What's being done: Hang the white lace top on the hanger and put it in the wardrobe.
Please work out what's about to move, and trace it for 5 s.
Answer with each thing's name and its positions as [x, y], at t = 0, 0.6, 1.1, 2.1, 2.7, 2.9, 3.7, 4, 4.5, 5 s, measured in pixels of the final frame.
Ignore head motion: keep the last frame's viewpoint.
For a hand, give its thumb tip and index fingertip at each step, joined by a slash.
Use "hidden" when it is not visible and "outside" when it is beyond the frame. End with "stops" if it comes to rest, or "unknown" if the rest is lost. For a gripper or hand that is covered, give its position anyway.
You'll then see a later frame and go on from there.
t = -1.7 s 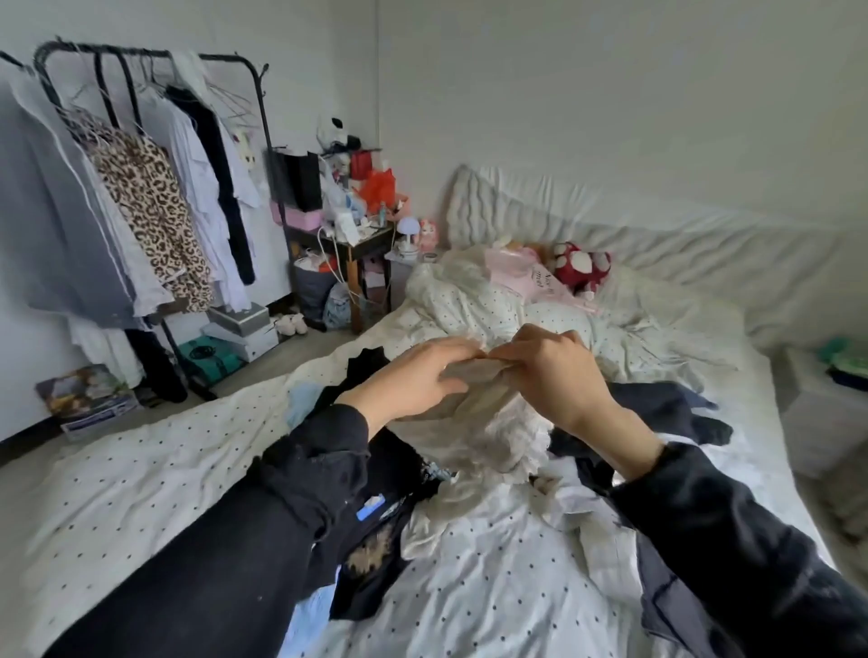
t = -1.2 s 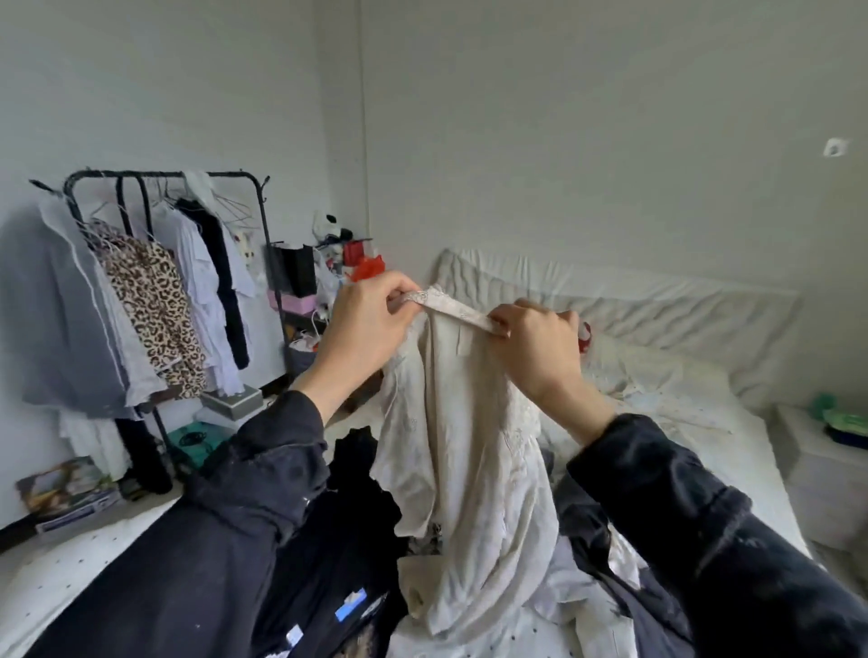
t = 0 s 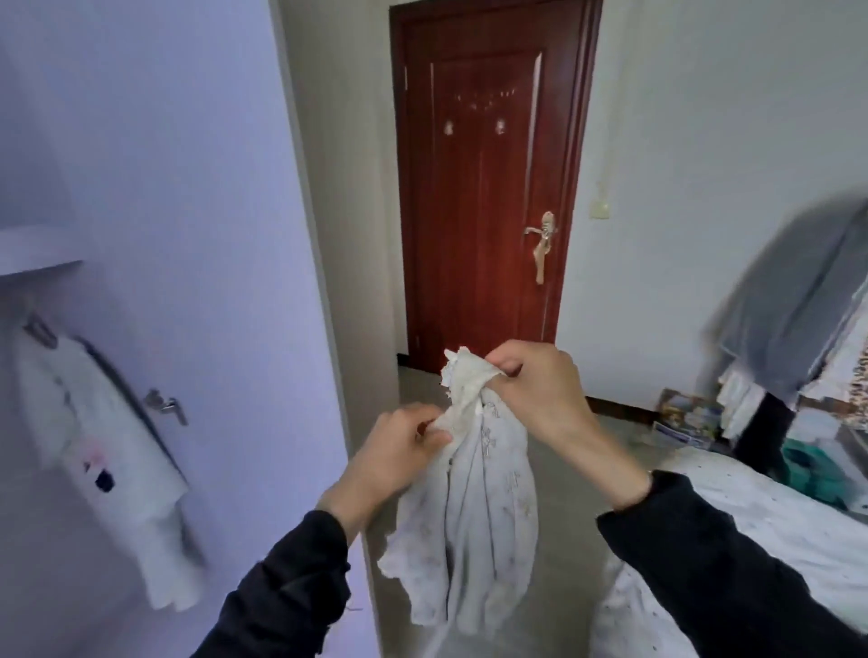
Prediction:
white lace top: [465, 502] [214, 571] outside outside outside outside outside outside outside outside
left hand: [449, 432]/[451, 444] [143, 501]/[127, 480] outside outside outside outside outside outside outside outside
right hand: [484, 373]/[475, 378] [156, 409]/[137, 417] outside outside outside outside outside outside outside outside

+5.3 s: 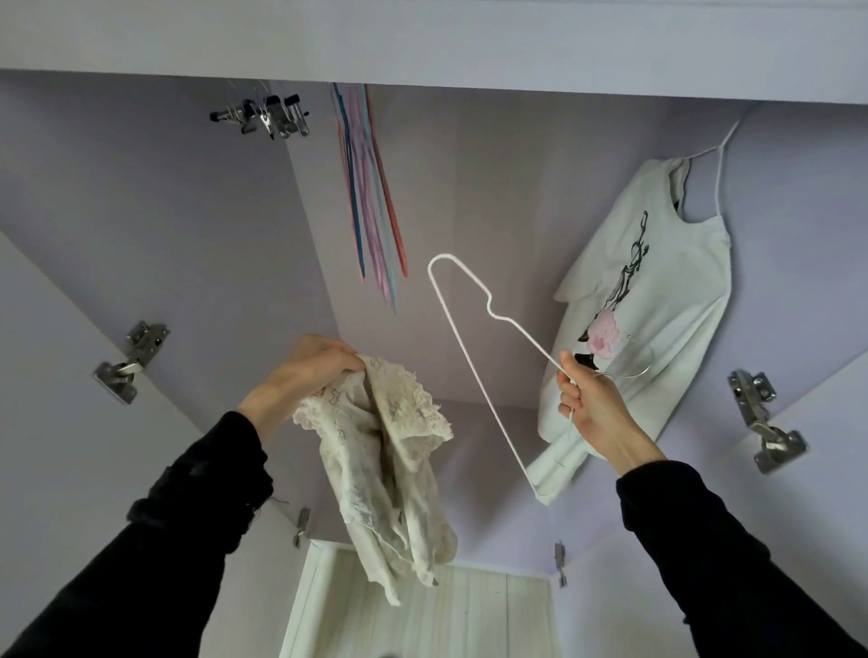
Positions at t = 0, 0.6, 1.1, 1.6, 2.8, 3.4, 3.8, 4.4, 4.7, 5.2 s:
white lace top: [380, 468] [360, 449] [350, 440] [360, 434] [372, 405] [373, 414] [410, 388] [444, 382] [434, 387] [407, 397]
white wire hanger: [513, 366] [479, 395] [443, 381] [430, 381] [371, 314] [389, 307] [442, 276] [488, 293] [451, 284] [433, 291]
left hand: [358, 367]/[361, 368] [355, 331]/[361, 333] [393, 336]/[398, 324] [357, 324]/[371, 333] [285, 289]/[289, 299] [313, 292]/[319, 295] [297, 322]/[224, 254] [269, 283]/[273, 283] [350, 300]/[353, 283] [311, 284]/[324, 296]
right hand: [558, 353]/[565, 378] [485, 365]/[483, 389] [430, 331]/[423, 357] [394, 379]/[386, 368] [516, 325]/[522, 310] [442, 309]/[440, 288] [476, 258]/[502, 278] [527, 268]/[527, 280] [489, 263]/[490, 281] [481, 256]/[473, 260]

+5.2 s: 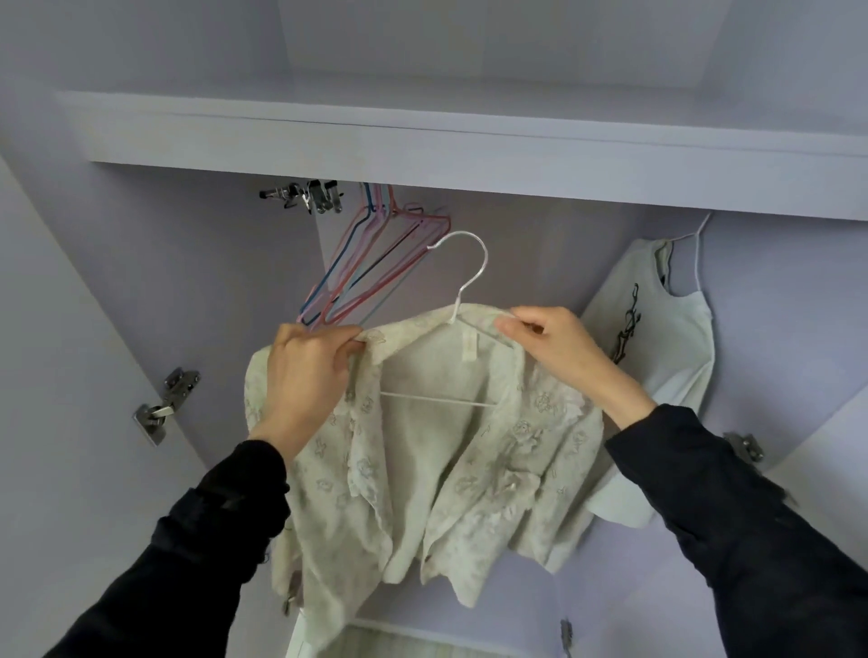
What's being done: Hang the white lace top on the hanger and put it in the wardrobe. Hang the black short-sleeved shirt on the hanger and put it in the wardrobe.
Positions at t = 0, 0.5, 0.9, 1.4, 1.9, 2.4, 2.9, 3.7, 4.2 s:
white lace top: [420, 448] [429, 454] [492, 470] [566, 436] [580, 389] [597, 389] [612, 397] [612, 397] hidden
white wire hanger: [450, 350] [450, 358] [513, 378] [592, 311] [635, 267] hidden hidden hidden hidden
left hand: [344, 341]/[355, 351] [356, 351]/[362, 346] [422, 358]/[435, 325] [495, 260]/[546, 183] [487, 260]/[552, 179] [484, 259]/[550, 181] [505, 304]/[535, 233] outside unknown
right hand: [493, 321]/[486, 324] [497, 352]/[503, 358] [564, 373]/[574, 387] [634, 324]/[631, 339] [663, 284]/[662, 283] [671, 268]/[675, 272] [652, 310]/[668, 284] outside unknown

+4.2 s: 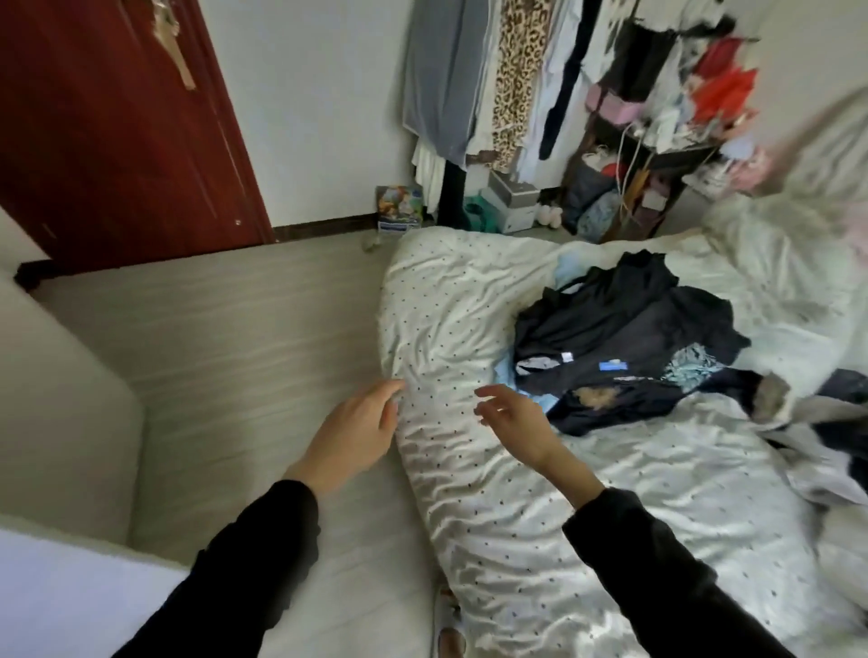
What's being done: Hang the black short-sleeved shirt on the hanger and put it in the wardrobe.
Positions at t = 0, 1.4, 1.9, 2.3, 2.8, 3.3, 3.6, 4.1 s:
black short-sleeved shirt with star trim: [576, 339] [565, 340] [517, 285] [435, 294] [437, 285] [573, 263] [566, 270] [514, 260]
left hand: [392, 401]/[402, 378] [574, 288]/[579, 291] [545, 165]/[549, 158] [458, 179]/[441, 143] [440, 117]/[439, 117] [624, 91]/[601, 115] [653, 94]/[629, 118] [517, 78]/[510, 101]
right hand: [479, 407]/[472, 397] [590, 308]/[593, 295] [588, 161]/[584, 168] [481, 128]/[491, 135] [503, 109]/[514, 118] [672, 111]/[670, 123] [642, 158]/[648, 151] [613, 140]/[603, 129]

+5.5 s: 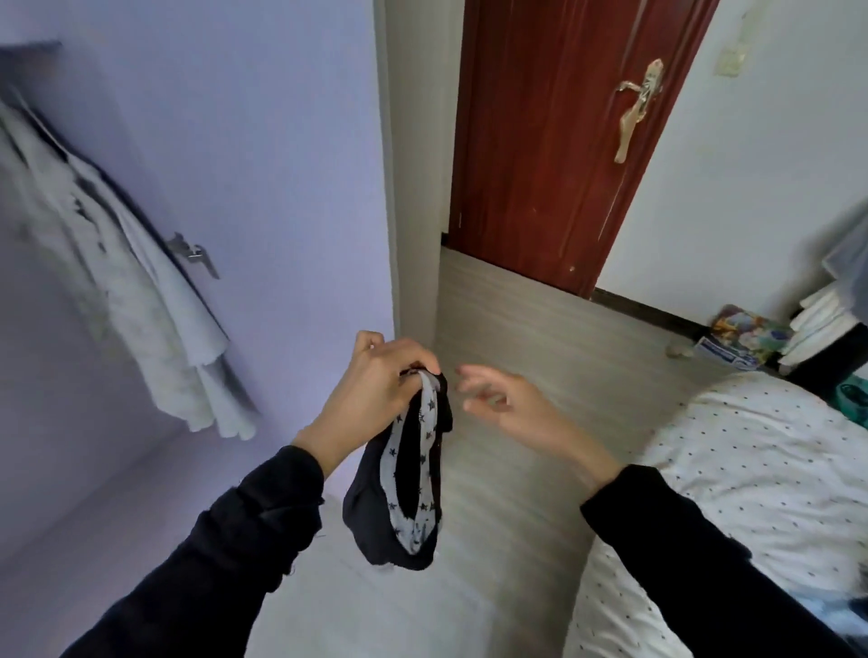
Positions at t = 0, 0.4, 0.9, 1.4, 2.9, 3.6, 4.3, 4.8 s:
black short-sleeved shirt with star trim: [400, 475] [259, 495] [87, 433] outside outside outside outside outside
left hand: [412, 366]/[431, 374] [198, 376]/[195, 371] [23, 374]/[31, 367] outside outside outside outside outside
right hand: [458, 407]/[446, 371] [249, 370]/[247, 375] [73, 322]/[61, 329] outside outside outside outside outside

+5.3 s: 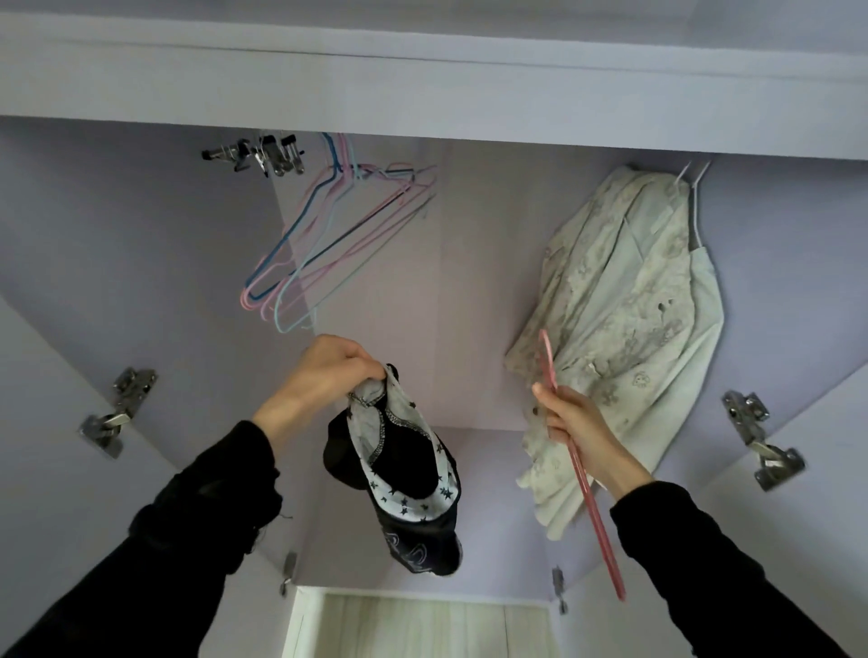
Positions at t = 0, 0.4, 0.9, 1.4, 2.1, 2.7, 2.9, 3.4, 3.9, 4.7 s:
black short-sleeved shirt with star trim: [400, 475] [390, 474] [387, 472] [385, 471] [396, 463] [397, 467] [380, 486] [396, 453] [505, 446] [584, 319]
coral red hanger: [576, 454] [517, 385] [499, 318] [476, 326] [446, 386] [433, 353] [420, 361] [432, 336] [501, 329] [632, 201]
left hand: [381, 370]/[381, 374] [388, 375]/[384, 378] [390, 368]/[393, 369] [370, 358]/[375, 364] [327, 369]/[328, 375] [340, 366]/[348, 366] [318, 369]/[327, 364] [332, 350]/[340, 348] [421, 313]/[442, 280] [484, 210]/[556, 102]
right hand: [531, 383]/[553, 400] [559, 370]/[540, 383] [555, 343]/[533, 339] [514, 365]/[499, 362] [441, 378]/[438, 398] [461, 380]/[457, 362] [483, 400]/[478, 394] [470, 359]/[463, 355] [540, 345]/[534, 356] [649, 221]/[635, 211]

